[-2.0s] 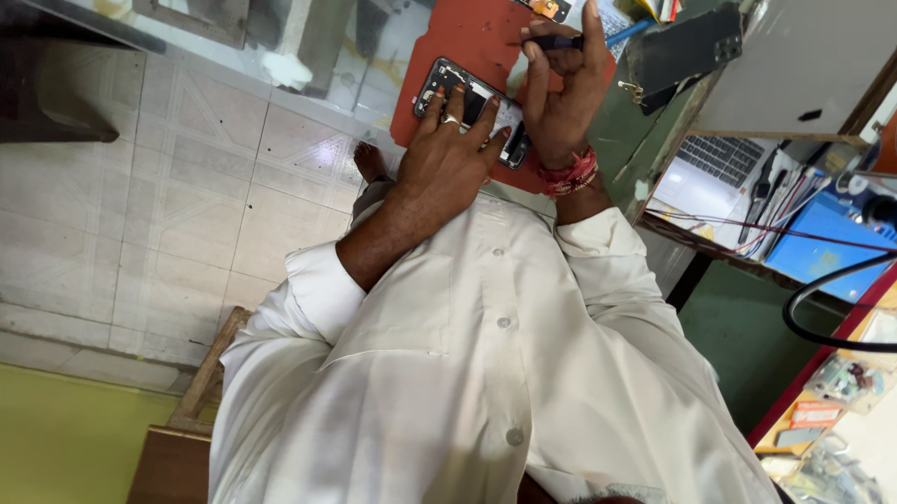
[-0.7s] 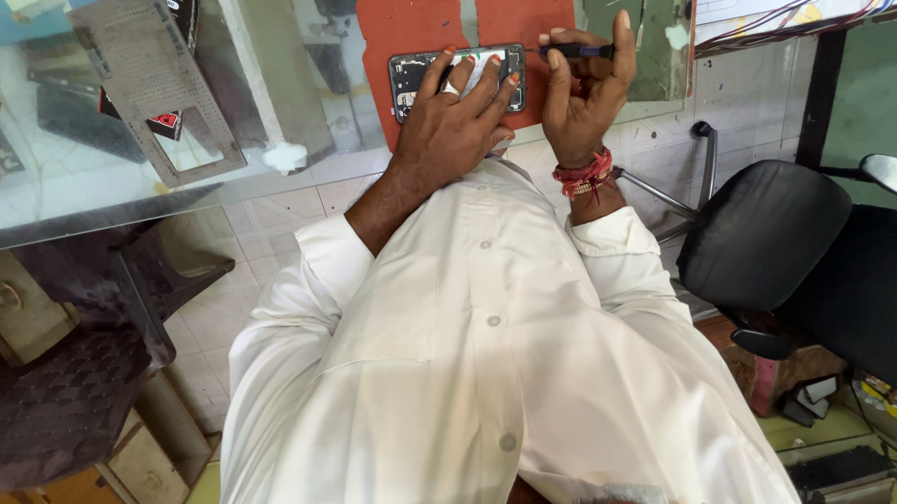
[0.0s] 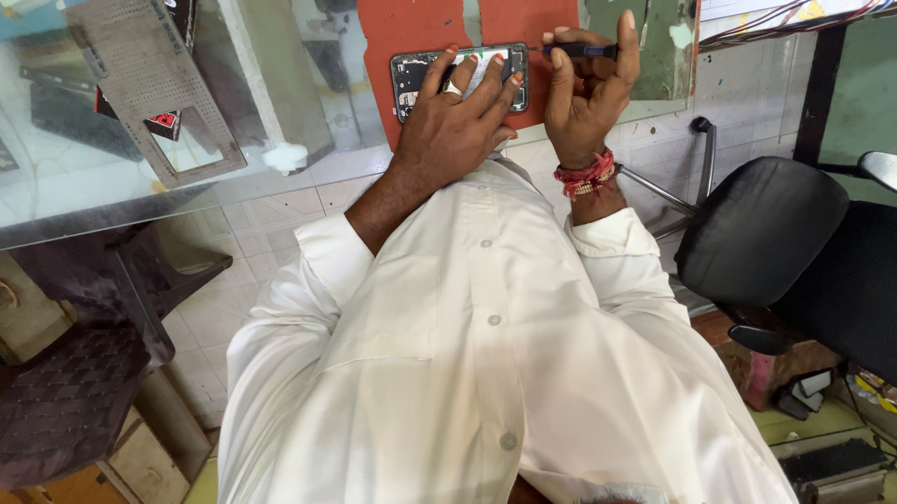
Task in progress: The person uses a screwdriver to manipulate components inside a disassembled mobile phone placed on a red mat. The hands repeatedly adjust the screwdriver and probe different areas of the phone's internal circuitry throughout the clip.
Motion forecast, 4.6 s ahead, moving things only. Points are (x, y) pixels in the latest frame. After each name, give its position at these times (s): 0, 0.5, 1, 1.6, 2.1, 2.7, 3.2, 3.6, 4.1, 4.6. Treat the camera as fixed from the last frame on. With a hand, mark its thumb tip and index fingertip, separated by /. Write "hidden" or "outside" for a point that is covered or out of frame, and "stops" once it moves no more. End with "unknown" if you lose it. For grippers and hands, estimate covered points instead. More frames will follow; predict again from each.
dark blue precision screwdriver: (577, 49) (578, 52) (545, 45) (559, 46) (556, 42) (563, 42) (559, 42) (569, 39) outside outside
disassembled mobile phone: (460, 83) (461, 82) (459, 83) (469, 82) (470, 82) (472, 81) stops
left hand: (514, 139)/(514, 78) (514, 144)/(515, 78) (514, 138)/(515, 77) (502, 172)/(517, 85) (501, 171)/(517, 85) (501, 172)/(517, 85) (505, 173)/(519, 86) (488, 169)/(520, 86) (489, 166)/(519, 85) (489, 164)/(509, 95)
right hand: (562, 51)/(627, 17) (559, 46)/(626, 9) (536, 43)/(553, 7) (549, 40)/outside (545, 29)/outside (541, 36)/outside (560, 32)/outside (548, 36)/outside outside outside

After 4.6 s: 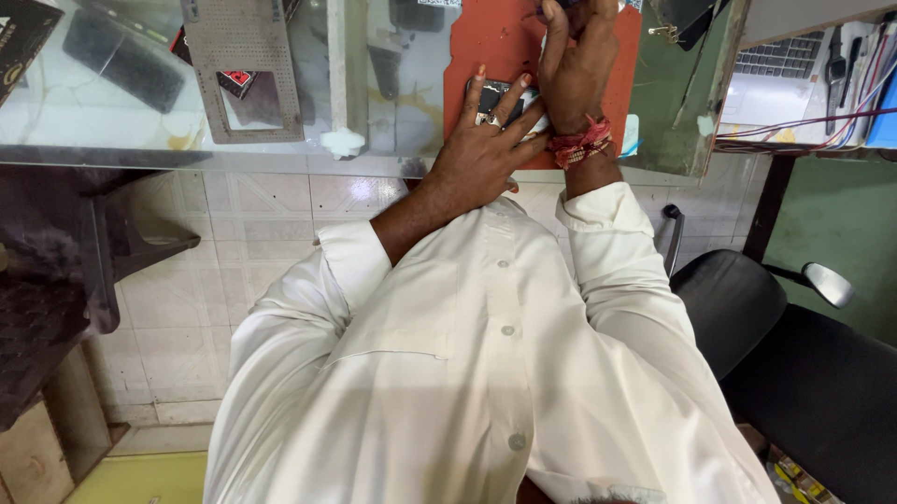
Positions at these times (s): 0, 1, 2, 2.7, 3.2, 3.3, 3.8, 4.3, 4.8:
dark blue precision screwdriver: (566, 4) (643, 119) (629, 141) (628, 141) (629, 141) (630, 141) (633, 143) (632, 141) (622, 142)
left hand: (514, 189)/(547, 130) (515, 194)/(560, 122) (512, 196)/(562, 117) (512, 195)/(561, 119) (529, 167)/(555, 141) (520, 186)/(557, 143) stops
right hand: outside (638, 110)/(712, 87) (622, 138)/(682, 118) (619, 139)/(680, 120) (620, 137)/(681, 117) (622, 135)/(684, 115) (627, 131)/(691, 107) (624, 130)/(688, 108) (607, 132)/(661, 109)

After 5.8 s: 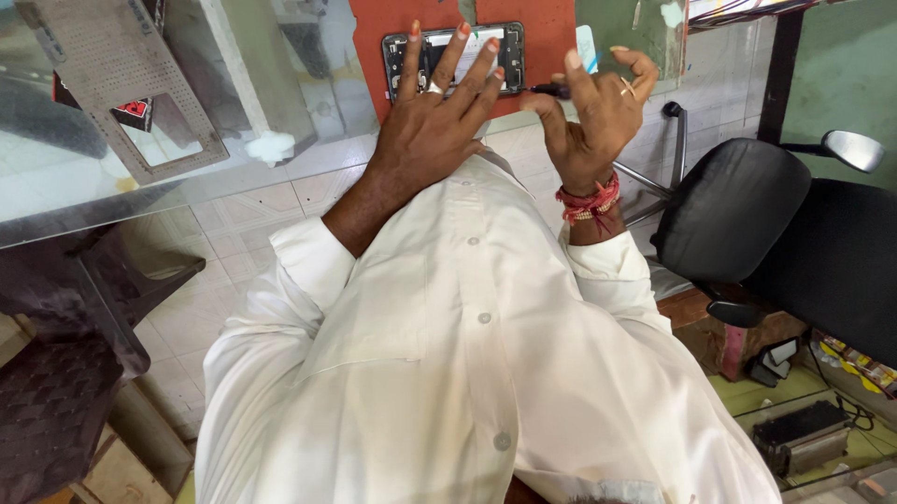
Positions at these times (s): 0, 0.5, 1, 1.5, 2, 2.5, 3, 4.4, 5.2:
dark blue precision screwdriver: (554, 90) (555, 90) (550, 90) (560, 79) (551, 81) outside outside (586, 56) (555, 92)
disassembled mobile phone: (454, 62) (461, 67) (461, 67) (457, 67) (455, 67) (468, 72) (468, 74) (467, 72) (465, 66)
left hand: (478, 144)/(496, 75) (480, 135)/(496, 72) (467, 119)/(496, 71) (461, 113)/(490, 71) (472, 148)/(494, 72) (470, 150)/(486, 83) (467, 128)/(484, 83) (466, 140)/(486, 82) (464, 132)/(487, 76)
right hand: (526, 96)/(568, 57) (536, 90)/(562, 57) (547, 84)/(564, 44) (550, 80)/(584, 30) (532, 76)/(574, 28) outside outside (563, 52)/(638, 11) (540, 78)/(543, 71)

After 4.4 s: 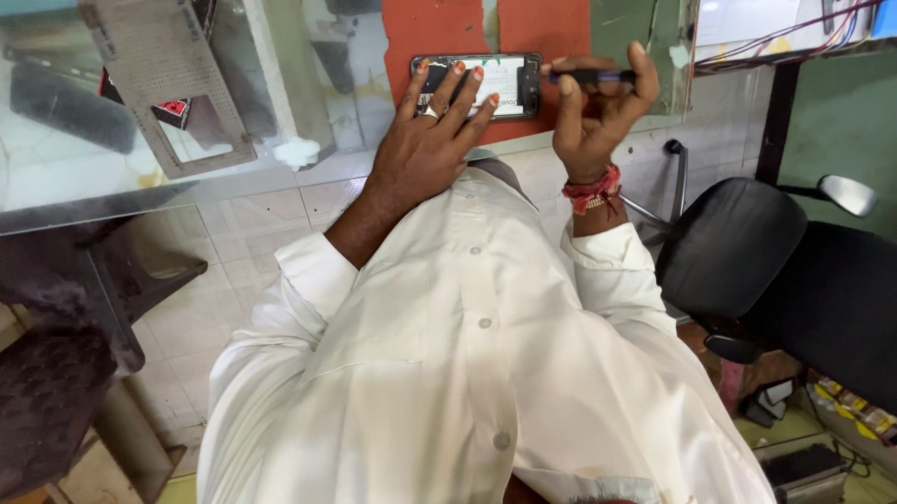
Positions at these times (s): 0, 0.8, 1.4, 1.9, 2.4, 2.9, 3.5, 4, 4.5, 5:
dark blue precision screwdriver: (589, 76) (558, 109) (546, 104) (536, 112) (558, 94) (554, 110) (594, 87) (608, 71) (598, 80) (565, 84)
left hand: (471, 151)/(493, 97) (469, 144)/(494, 91) (470, 154)/(496, 93) (471, 149)/(493, 95) (470, 154)/(495, 95) (470, 151)/(495, 96) (485, 177)/(520, 98) (496, 172)/(529, 90) stops
right hand: (567, 72)/(638, 37) (544, 96)/(548, 89) (549, 99)/(555, 91) (537, 104)/(537, 94) (549, 92)/(546, 85) (555, 99)/(545, 86) (559, 71)/(565, 67) (601, 68)/(689, 30) (584, 74)/(646, 40) (547, 92)/(579, 62)

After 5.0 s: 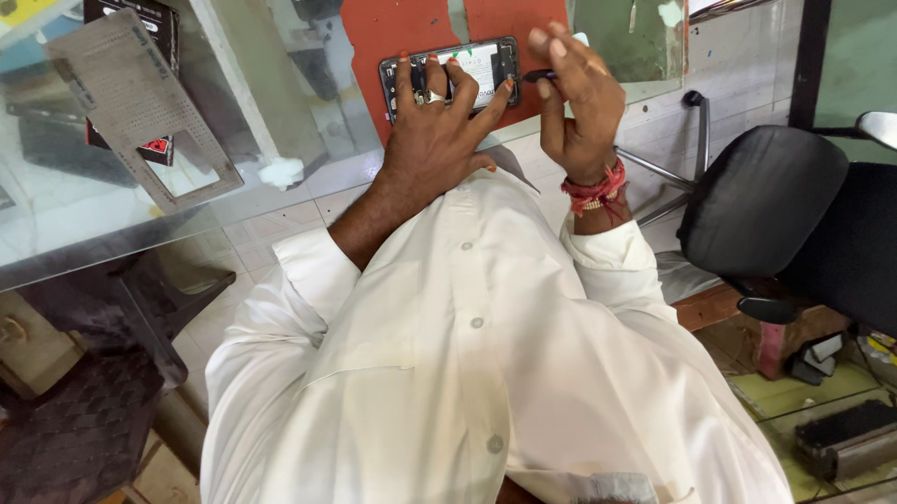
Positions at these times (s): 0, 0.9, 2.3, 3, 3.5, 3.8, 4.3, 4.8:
dark blue precision screwdriver: (541, 76) (551, 76) (548, 84) outside (477, 46) (468, 32) (434, 26) (564, 63)
disassembled mobile phone: (450, 80) (462, 82) (464, 95) (462, 95) (465, 95) (466, 93) (467, 94) (457, 90)
left hand: (489, 169)/(506, 82) (483, 175)/(473, 86) (460, 162)/(444, 115) (461, 162)/(449, 116) (462, 164)/(449, 116) (462, 162)/(449, 113) (464, 162)/(451, 113) (457, 155)/(443, 109)
right hand: (525, 85)/(551, 53) (550, 66)/(562, 32) (531, 80)/(550, 37) (444, 13)/outside (491, 39)/(461, 17) (476, 31)/(459, 6) (449, 18)/(432, 12) (559, 52)/(558, 53)

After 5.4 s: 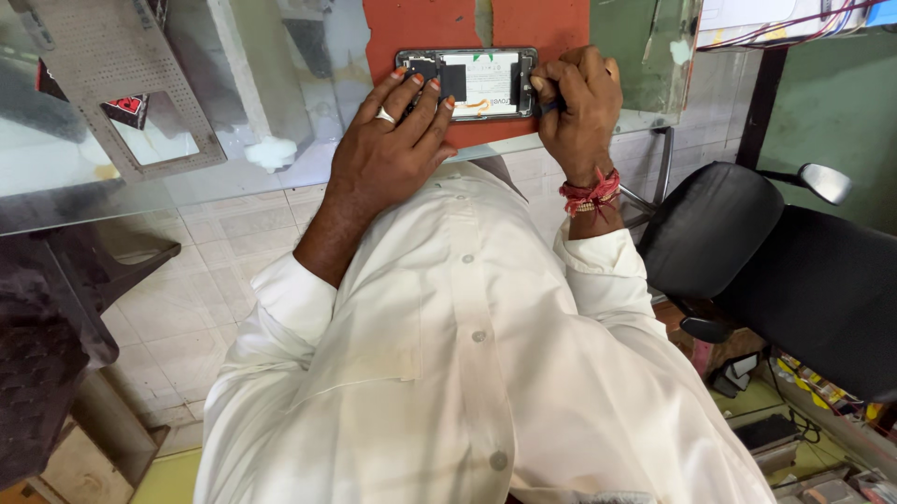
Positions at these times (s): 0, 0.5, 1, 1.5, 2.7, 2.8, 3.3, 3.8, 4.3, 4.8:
dark blue precision screwdriver: (551, 104) (555, 115) (607, 85) (603, 71) (562, 71) (568, 73) (554, 76) (555, 72) (571, 71) (575, 61)
left hand: (455, 152)/(446, 102) (455, 153)/(445, 102) (454, 150)/(446, 99) (453, 152)/(445, 99) (452, 152)/(445, 101) (451, 151)/(443, 103) (449, 152)/(441, 103) (450, 154)/(442, 104) (427, 151)/(410, 107) (427, 164)/(413, 111)
right hand: (537, 71)/(543, 74) (533, 75)/(542, 74) (579, 81)/(592, 62) (598, 60)/(681, 21) (571, 53)/(593, 9) (547, 77)/(582, 39) (559, 63)/(571, 27) (556, 60)/(577, 11) (569, 67)/(601, 17) (542, 44)/outside

